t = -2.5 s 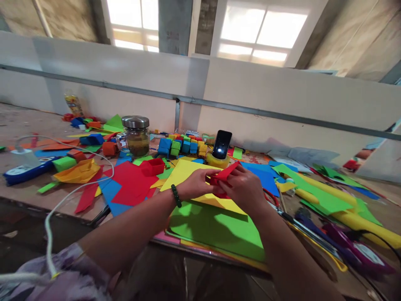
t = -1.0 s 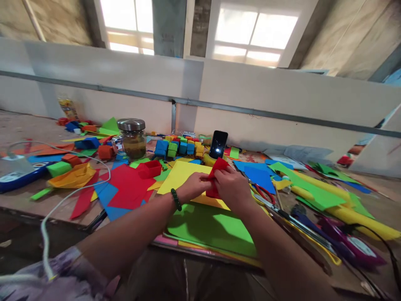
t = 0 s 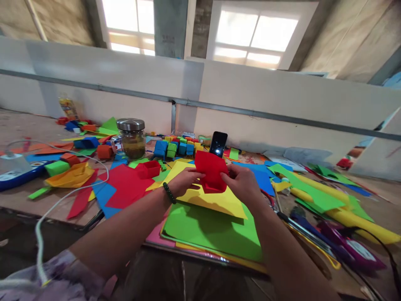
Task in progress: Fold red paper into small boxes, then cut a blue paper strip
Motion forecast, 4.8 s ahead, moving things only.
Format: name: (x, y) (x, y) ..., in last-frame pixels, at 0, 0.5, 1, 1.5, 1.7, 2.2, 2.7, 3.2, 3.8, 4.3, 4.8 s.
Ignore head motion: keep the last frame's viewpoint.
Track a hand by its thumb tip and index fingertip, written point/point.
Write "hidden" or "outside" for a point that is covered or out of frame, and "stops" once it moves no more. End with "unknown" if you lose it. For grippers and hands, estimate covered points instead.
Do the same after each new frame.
red paper being folded into a box: (212, 172) (215, 184) (213, 189) (210, 173) (213, 175) (214, 174) (212, 173) (207, 175) (203, 178) (200, 178) (200, 183)
left hand: (209, 176)/(207, 175) (211, 186)/(210, 186) (216, 191)/(211, 191) (207, 174)/(206, 177) (209, 176)/(207, 180) (211, 176)/(209, 179) (205, 174)/(209, 174) (201, 178)/(203, 176) (197, 181)/(200, 175) (196, 182)/(197, 177) (200, 187)/(200, 183)
right hand: (221, 173)/(220, 173) (216, 178)/(214, 174) (217, 183)/(214, 183) (219, 176)/(218, 175) (220, 176)/(218, 174) (213, 182)/(214, 178) (218, 180)/(218, 181) (216, 179)/(214, 182) (215, 183)/(213, 184) (208, 185)/(209, 180) (206, 192)/(200, 191)

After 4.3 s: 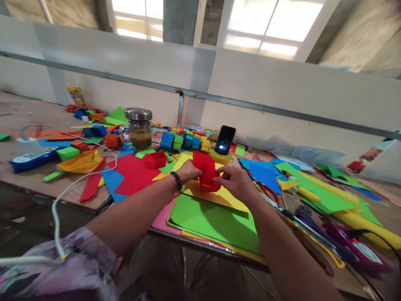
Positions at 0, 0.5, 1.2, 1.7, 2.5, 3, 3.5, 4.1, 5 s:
red paper being folded into a box: (206, 171) (206, 176) (209, 180) (210, 174) (215, 179) (213, 179) (214, 181) (209, 181) (214, 183)
left hand: (202, 175)/(204, 171) (206, 180)/(207, 176) (210, 184)/(210, 180) (208, 177)/(210, 173) (207, 180)/(215, 175) (208, 180)/(214, 177) (208, 185)/(216, 179) (205, 183)/(210, 179) (205, 185)/(214, 182)
right hand: (214, 179)/(215, 174) (212, 185)/(206, 184) (222, 189)/(202, 183) (218, 174)/(222, 171) (219, 179)/(220, 173) (220, 175)/(220, 172) (224, 194)/(214, 176) (218, 180)/(216, 169) (225, 190)/(219, 192)

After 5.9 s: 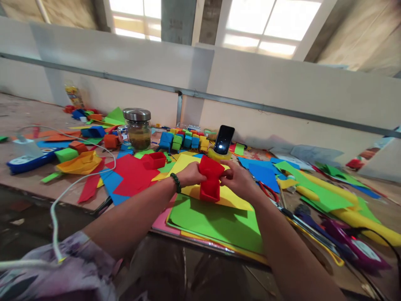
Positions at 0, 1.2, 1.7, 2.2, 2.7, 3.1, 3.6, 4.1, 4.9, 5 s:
red paper being folded into a box: (211, 178) (213, 160) (211, 169) (210, 173) (210, 178) (209, 181) (210, 187) (210, 188) (215, 190) (216, 191)
left hand: (205, 180)/(210, 176) (212, 159)/(211, 153) (213, 168)/(213, 164) (212, 176)/(213, 171) (205, 182)/(210, 179) (210, 189)/(211, 185) (218, 190)/(206, 191) (216, 192)/(207, 190) (215, 186)/(212, 190) (217, 185)/(212, 190)
right hand: (220, 179)/(217, 162) (233, 168)/(227, 153) (230, 173)/(222, 168) (225, 186)/(215, 170) (223, 189)/(216, 191) (218, 190)/(211, 191) (219, 191)/(212, 194) (214, 183)/(214, 188) (220, 189)/(216, 189) (222, 189)/(217, 191)

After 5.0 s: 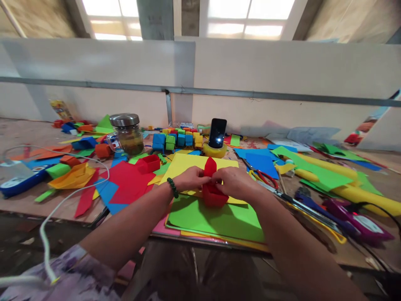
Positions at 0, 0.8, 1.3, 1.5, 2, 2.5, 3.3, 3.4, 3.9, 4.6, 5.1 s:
red paper being folded into a box: (212, 186) (213, 184) (213, 169) (216, 171) (213, 177) (214, 172) (211, 183) (212, 183) (215, 184) (211, 182) (212, 181)
left hand: (213, 180)/(209, 186) (210, 182)/(210, 186) (214, 163)/(213, 162) (213, 163)/(214, 161) (215, 170)/(211, 172) (216, 168)/(216, 173) (211, 180)/(210, 183) (211, 179)/(210, 182) (212, 182)/(210, 185) (204, 184)/(208, 185) (211, 181)/(212, 182)
right hand: (218, 183)/(214, 185) (215, 184)/(219, 188) (226, 162)/(221, 163) (225, 162)/(221, 162) (216, 168)/(212, 168) (214, 163)/(216, 165) (218, 182)/(215, 186) (219, 182)/(215, 185) (219, 182)/(217, 183) (213, 183)/(216, 182) (213, 181)/(218, 181)

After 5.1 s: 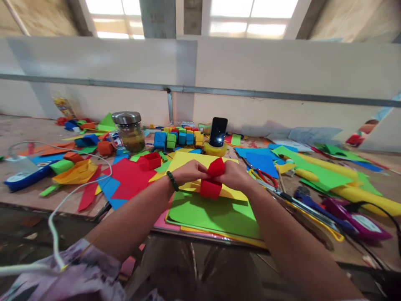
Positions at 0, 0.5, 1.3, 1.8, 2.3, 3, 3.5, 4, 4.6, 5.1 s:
red paper being folded into a box: (212, 179) (218, 166) (215, 167) (206, 159) (207, 161) (211, 174) (210, 174) (207, 177) (208, 182) (208, 183)
left hand: (211, 179)/(212, 180) (208, 152)/(220, 152) (213, 167)/(218, 154) (209, 152)/(211, 150) (214, 157)/(212, 160) (206, 175)/(208, 176) (203, 176)/(207, 177) (203, 176)/(205, 176) (202, 176)/(206, 171) (204, 177)/(208, 168)
right hand: (214, 179)/(218, 179) (223, 159)/(216, 158) (218, 159)/(216, 159) (237, 143)/(227, 143) (216, 157)/(214, 160) (210, 171)/(209, 172) (214, 171)/(213, 173) unknown

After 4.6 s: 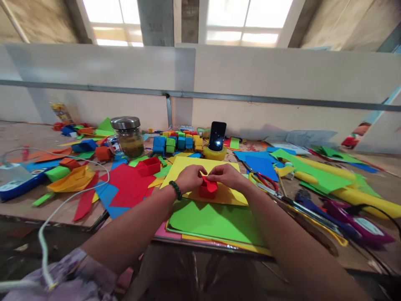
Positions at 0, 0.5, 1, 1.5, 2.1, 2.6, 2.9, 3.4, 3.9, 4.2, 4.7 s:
red paper being folded into a box: (208, 187) (208, 188) (208, 188) (206, 178) (205, 175) (208, 169) (208, 170) stops
left hand: (202, 181)/(207, 175) (204, 182)/(209, 172) (203, 181)/(211, 175) (213, 169)/(213, 168) (215, 176)/(211, 163) (212, 180)/(211, 160) (212, 180)/(209, 157) (214, 181)/(210, 155) (215, 183)/(215, 162) stops
right hand: (206, 178)/(209, 179) (208, 179)/(209, 181) (204, 179)/(211, 182) (209, 167)/(214, 173) (210, 167)/(215, 175) (212, 170)/(216, 176) (215, 166)/(217, 170) (216, 168)/(217, 171) (218, 167)/(217, 170) (218, 175)/(216, 174) unknown

